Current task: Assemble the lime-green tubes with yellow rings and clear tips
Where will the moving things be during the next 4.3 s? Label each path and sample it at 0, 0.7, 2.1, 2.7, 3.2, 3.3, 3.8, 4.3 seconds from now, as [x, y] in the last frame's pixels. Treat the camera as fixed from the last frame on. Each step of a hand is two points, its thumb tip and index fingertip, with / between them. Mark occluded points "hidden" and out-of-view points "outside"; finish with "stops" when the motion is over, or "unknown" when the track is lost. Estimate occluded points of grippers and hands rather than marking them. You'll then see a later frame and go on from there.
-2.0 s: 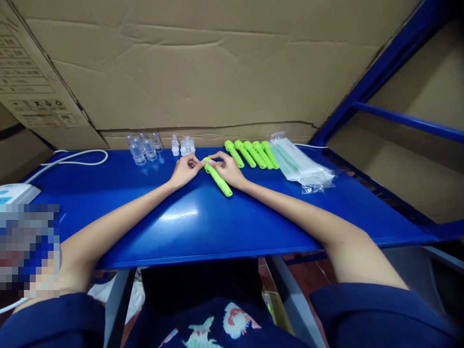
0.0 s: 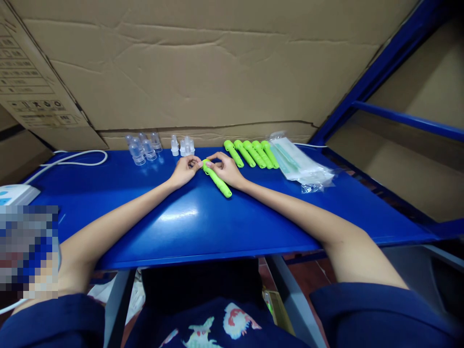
left hand: [203, 163]/[202, 165] [205, 165]/[203, 164] [204, 164]/[203, 165] [205, 163]/[204, 161] [206, 163]/[207, 158] [208, 164]/[207, 156] stops

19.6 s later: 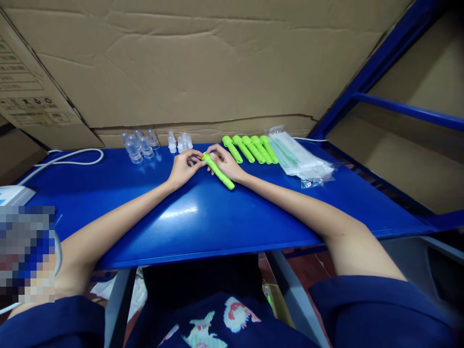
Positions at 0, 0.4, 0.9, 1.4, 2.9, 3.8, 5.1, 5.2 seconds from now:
lime-green plastic tube: [218, 172] [218, 173] [218, 172] [218, 171] [214, 173] [212, 171] [196, 175] [196, 175]
left hand: [208, 163]/[203, 157] [207, 164]/[202, 160] [207, 163]/[204, 158] [207, 161]/[206, 160] [203, 158]/[205, 154] [204, 154]/[201, 148] [213, 160]/[212, 157] [213, 160]/[212, 157]
right hand: [209, 154]/[207, 154] [207, 155]/[205, 156] [208, 154]/[208, 153] [207, 160]/[214, 146] [202, 165]/[214, 154] [202, 163]/[210, 153] [208, 155]/[210, 162] [209, 155]/[211, 162]

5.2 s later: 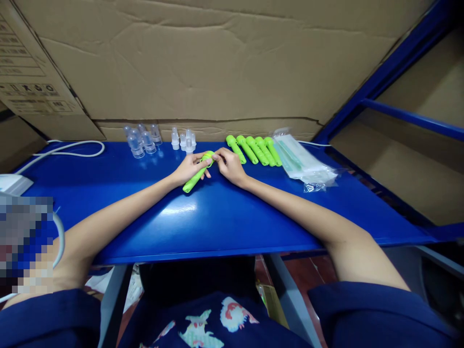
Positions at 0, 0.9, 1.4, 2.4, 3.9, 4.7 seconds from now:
left hand: [217, 159]/[216, 156] [216, 158]/[207, 146] [216, 160]/[207, 153] [210, 163]/[206, 151] [205, 150]/[198, 148] [196, 141]/[195, 149]
right hand: [213, 153]/[214, 161] [211, 152]/[212, 157] [210, 154]/[212, 157] [209, 160]/[212, 163] [209, 164]/[208, 156] [207, 168]/[205, 159]

